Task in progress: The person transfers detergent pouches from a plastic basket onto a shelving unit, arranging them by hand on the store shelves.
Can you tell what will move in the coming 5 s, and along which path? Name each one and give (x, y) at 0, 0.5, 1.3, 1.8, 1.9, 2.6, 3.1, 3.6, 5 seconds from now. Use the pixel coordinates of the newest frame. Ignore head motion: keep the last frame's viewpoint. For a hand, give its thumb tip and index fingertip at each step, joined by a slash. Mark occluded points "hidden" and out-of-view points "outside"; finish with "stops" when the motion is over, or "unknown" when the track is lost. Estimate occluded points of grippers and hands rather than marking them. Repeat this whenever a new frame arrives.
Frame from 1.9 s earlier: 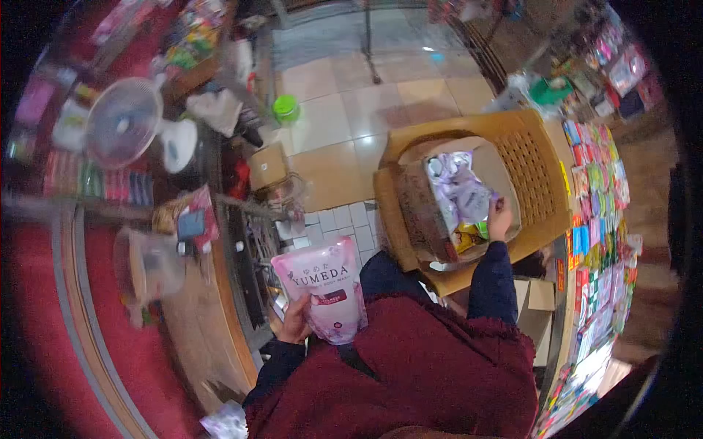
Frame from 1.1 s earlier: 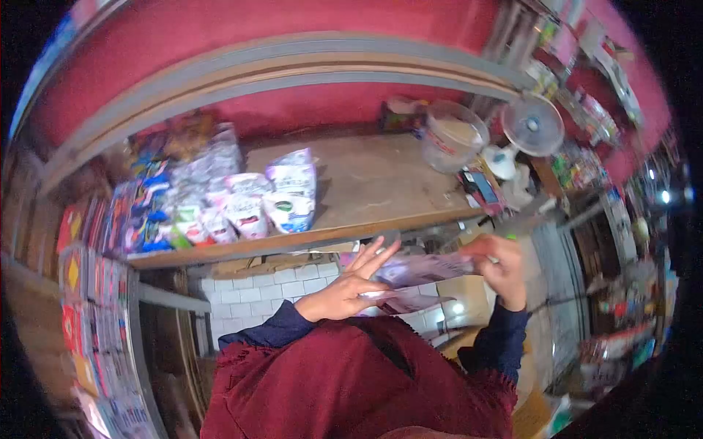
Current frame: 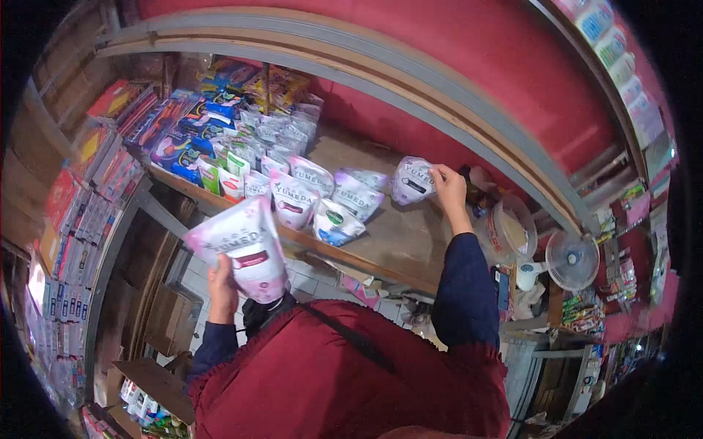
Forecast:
pink Yumeda pouch: (246, 252) (208, 188) (274, 187) (352, 171) (347, 137) (300, 157) (299, 148) (312, 143) hidden
purple Yumeda pouch: (413, 181) (359, 165) (358, 159) (358, 159) (358, 159) (358, 159) (358, 159) (358, 159) hidden
left hand: (220, 255)/(231, 247) (184, 187)/(194, 182) (252, 184)/(264, 182) (309, 206)/(305, 181) (280, 208)/(281, 191) (199, 200)/(206, 190) (216, 166)/(226, 162) (275, 173)/(287, 174) outside
right hand: (432, 171)/(433, 169) (373, 158)/(376, 157) (354, 146)/(353, 128) (396, 156)/(398, 151) (395, 131)/(396, 126) (314, 149)/(320, 147) (316, 152)/(319, 147) (381, 197)/(391, 181) outside

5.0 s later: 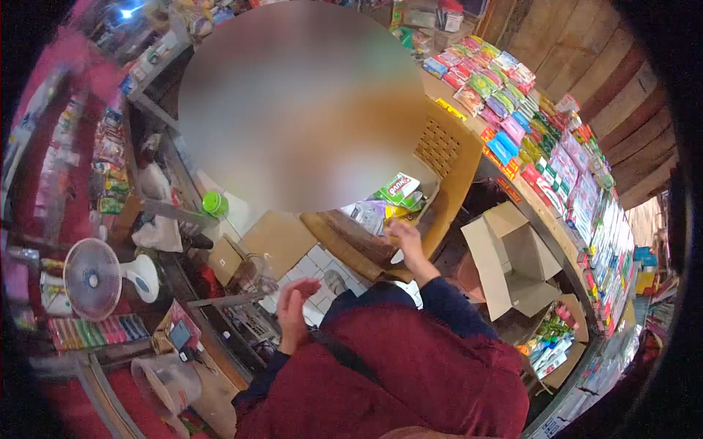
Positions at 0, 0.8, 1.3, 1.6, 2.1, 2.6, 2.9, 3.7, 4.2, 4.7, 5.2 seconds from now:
purple Yumeda pouch: hidden (363, 179) (366, 179) (385, 152) (308, 195) (281, 239) (271, 276) outside outside outside outside
purple Yumeda pouch: hidden (356, 213) (356, 213) (356, 213) (356, 213) (363, 215) (337, 173) outside outside outside outside
left hand: (296, 292)/(306, 283) (252, 221)/(262, 220) (270, 215)/(279, 215) (289, 199)/(295, 197) (302, 197)/(306, 196) (277, 243)/(282, 244) (268, 285)/(271, 280) outside outside outside outside
right hand: (394, 225)/(389, 222) (383, 189)/(384, 190) (368, 184)/(373, 189) (377, 168)/(380, 173) (348, 169)/(345, 169) (370, 214)/(375, 208) (356, 164)/(353, 157) outside/(203, 438) outside outside outside

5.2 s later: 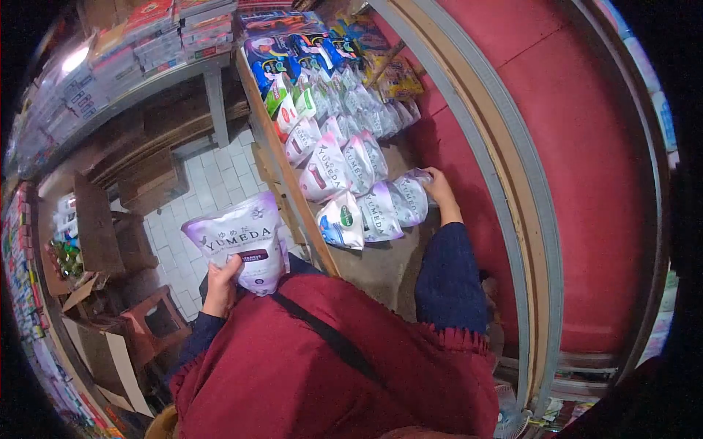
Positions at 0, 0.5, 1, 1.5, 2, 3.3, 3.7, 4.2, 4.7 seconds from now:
purple Yumeda pouch: (244, 244) (270, 232) (370, 266) (463, 230) (443, 179) hidden hidden hidden hidden
purple Yumeda pouch: (415, 183) (423, 190) (429, 192) (429, 192) (429, 192) hidden hidden hidden hidden
left hand: (237, 257)/(234, 238) (258, 242)/(261, 225) (358, 269)/(361, 265) (310, 232)/(321, 216) (228, 236)/(233, 216) (298, 184)/(311, 194) (280, 301)/(292, 312) outside outside
right hand: (421, 180)/(422, 171) (432, 187)/(435, 182) (400, 266)/(401, 250) (476, 225)/(484, 219) (449, 179)/(457, 173) (360, 316)/(365, 314) (304, 389)/(309, 386) (232, 429)/(237, 427) outside

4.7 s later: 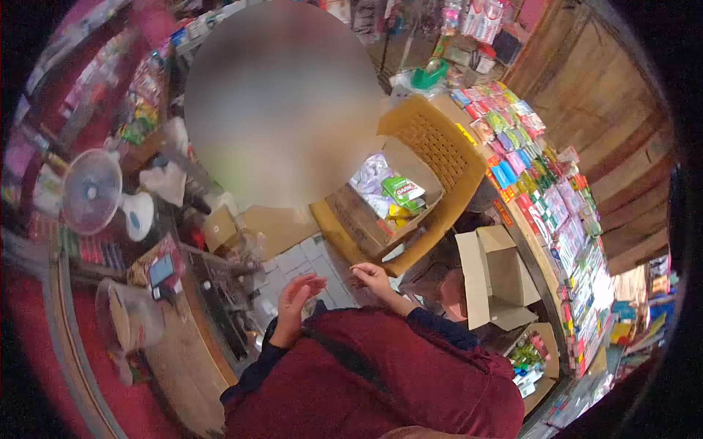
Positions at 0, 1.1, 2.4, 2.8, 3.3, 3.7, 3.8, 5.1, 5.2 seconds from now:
purple Yumeda pouch: hidden (357, 170) (287, 180) (220, 226) (208, 268) (250, 307) (270, 322) outside outside
purple Yumeda pouch: hidden (359, 152) (370, 213) (363, 173) (316, 151) (258, 262) (277, 278) outside outside
left hand: (307, 287)/(315, 275) (315, 157)/(321, 163) (280, 180)/(296, 185) (206, 230)/(223, 221) (188, 275)/(202, 258) (239, 303)/(249, 285) (262, 321)/(266, 297) outside outside
right hand: (356, 270)/(353, 269) (364, 164)/(366, 162) (380, 209)/(388, 215) (367, 170)/(372, 165) (328, 112)/(335, 110) (219, 230)/(217, 222) (239, 246)/(236, 241) outside outside

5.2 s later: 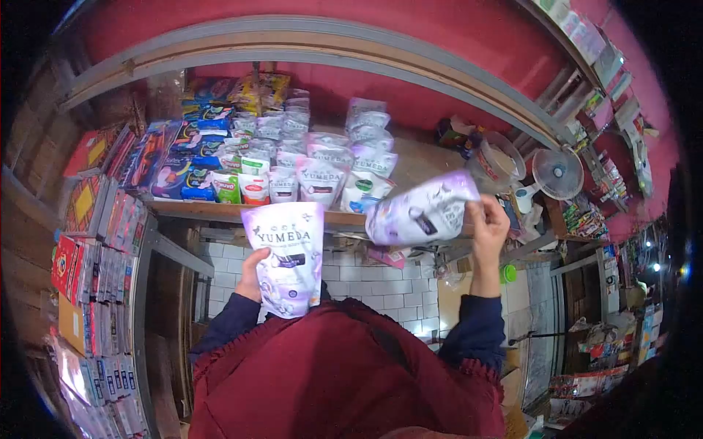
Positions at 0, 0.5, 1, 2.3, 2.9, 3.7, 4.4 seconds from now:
purple Yumeda pouch: (286, 258) (272, 254) (259, 250) (278, 244) (286, 216) (338, 101) (321, 126)
purple Yumeda pouch: (423, 210) (376, 125) (330, 105) hidden hidden hidden (364, 96)
right hand: (469, 204)/(470, 201) (402, 109)/(402, 105) (340, 86)/(346, 77) unknown

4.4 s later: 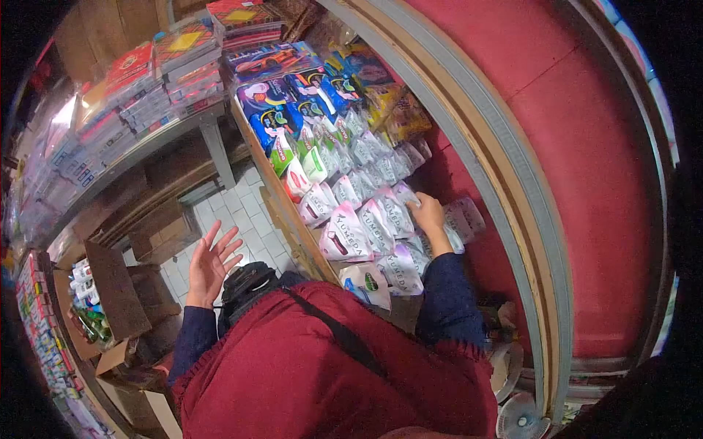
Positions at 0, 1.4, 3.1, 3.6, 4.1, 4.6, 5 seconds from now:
left hand: (203, 238)/(220, 222) (289, 338)/(298, 356) outside outside outside outside outside
right hand: (407, 203)/(416, 197) (278, 407)/(289, 411) outside outside outside outside outside

